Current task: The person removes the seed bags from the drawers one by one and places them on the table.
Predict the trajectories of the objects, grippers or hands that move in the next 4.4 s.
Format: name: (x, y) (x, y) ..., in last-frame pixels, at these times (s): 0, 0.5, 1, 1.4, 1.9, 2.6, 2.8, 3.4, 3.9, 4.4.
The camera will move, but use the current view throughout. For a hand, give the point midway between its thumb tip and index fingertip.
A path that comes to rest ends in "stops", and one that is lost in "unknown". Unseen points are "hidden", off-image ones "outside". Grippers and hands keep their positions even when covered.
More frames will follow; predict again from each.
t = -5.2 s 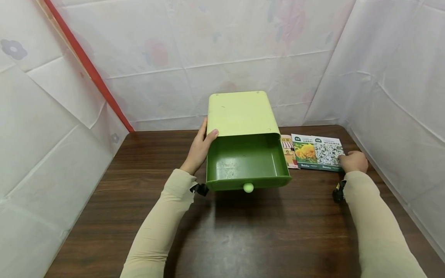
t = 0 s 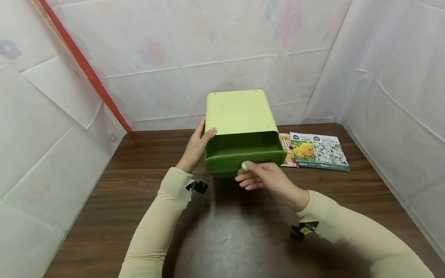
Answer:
green drawer with round knob: (245, 153) (243, 146) (243, 142) stops
green drawer with round knob: hidden (233, 159) (233, 159) (233, 159) (233, 159) (240, 157) (240, 157) (241, 160) (243, 164) (243, 170)
right hand: (236, 169) (234, 155) (232, 148) (232, 147) (233, 153) (234, 164) (233, 163) (233, 165) (234, 173) (236, 185)

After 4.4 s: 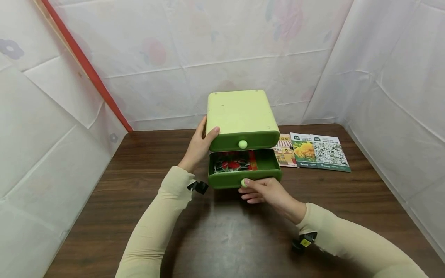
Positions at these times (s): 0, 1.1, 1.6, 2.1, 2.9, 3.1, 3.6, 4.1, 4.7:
green drawer with round knob: (244, 170) (245, 178) stops
red-flower seed packet: (232, 162) (232, 162) (232, 162) (232, 162) (232, 162) (232, 162) (232, 162) (232, 174) (232, 175)
right hand: (236, 185) (237, 204) (236, 206) (237, 215) (247, 163) (241, 163) (235, 164) (234, 169) (232, 170)

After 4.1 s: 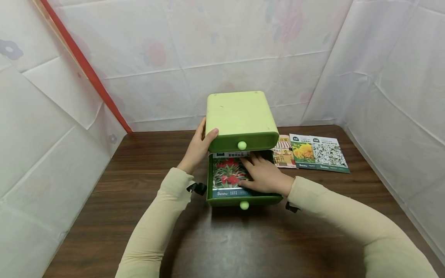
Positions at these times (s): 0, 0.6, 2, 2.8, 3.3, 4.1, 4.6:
red-flower seed packet: (232, 175) (231, 176) (230, 175) (230, 175) (233, 174) (241, 178) (249, 189)
right hand: (234, 170) (231, 171) (239, 159) (238, 170) (243, 163) (254, 173) (255, 181)

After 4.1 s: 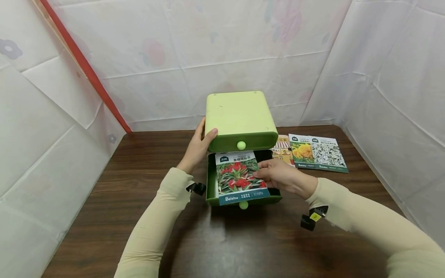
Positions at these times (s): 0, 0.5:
red-flower seed packet: (241, 178) (248, 189)

